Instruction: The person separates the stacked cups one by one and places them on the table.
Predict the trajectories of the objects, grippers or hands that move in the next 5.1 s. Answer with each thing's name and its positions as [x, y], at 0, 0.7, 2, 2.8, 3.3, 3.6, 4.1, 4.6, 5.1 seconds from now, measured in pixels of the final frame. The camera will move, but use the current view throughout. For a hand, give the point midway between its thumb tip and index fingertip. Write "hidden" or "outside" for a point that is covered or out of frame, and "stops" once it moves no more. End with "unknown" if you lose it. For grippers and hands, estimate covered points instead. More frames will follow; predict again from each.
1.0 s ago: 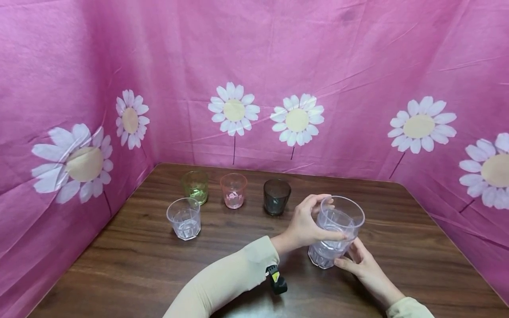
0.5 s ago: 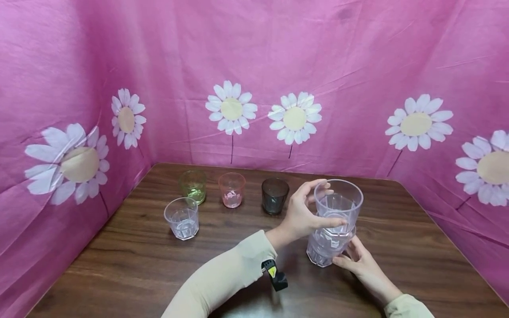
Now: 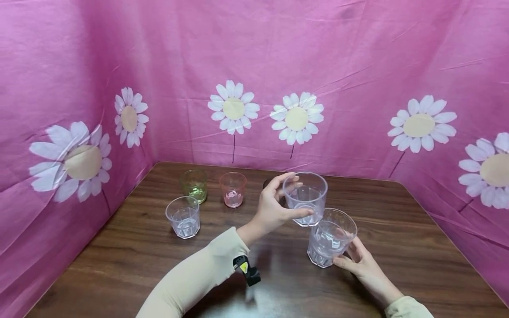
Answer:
clear faceted plastic cup: [305, 200] [253, 212] [233, 223] stops
clear smooth plastic cup: [332, 235] [332, 235] [332, 235] [332, 235] [332, 235] [333, 233] [335, 230] [334, 216] [308, 205]
left hand: [309, 194] [257, 209] [240, 212] [315, 210] [333, 220] [336, 220] [339, 218] [336, 205] [308, 193]

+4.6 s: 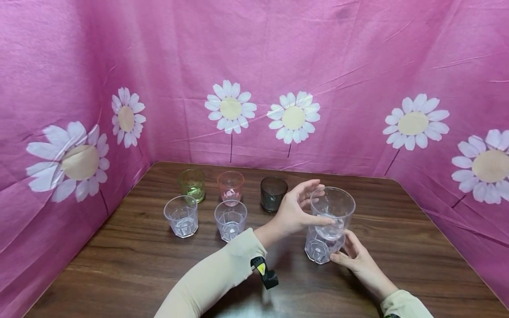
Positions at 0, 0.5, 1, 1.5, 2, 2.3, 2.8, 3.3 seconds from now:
clear smooth plastic cup: [331, 213] [305, 202] [287, 208] [285, 223] [285, 228] stops
clear faceted plastic cup: [323, 243] [323, 243] [323, 243] [323, 243] [323, 243] [324, 240] [326, 236] [328, 216]
left hand: [332, 202] [304, 191] [288, 200] [288, 214] [288, 221] [287, 220] [286, 215] [277, 209]
right hand: [338, 244] [339, 242] [339, 243] [339, 243] [339, 243] [338, 242] [341, 238] [344, 218]

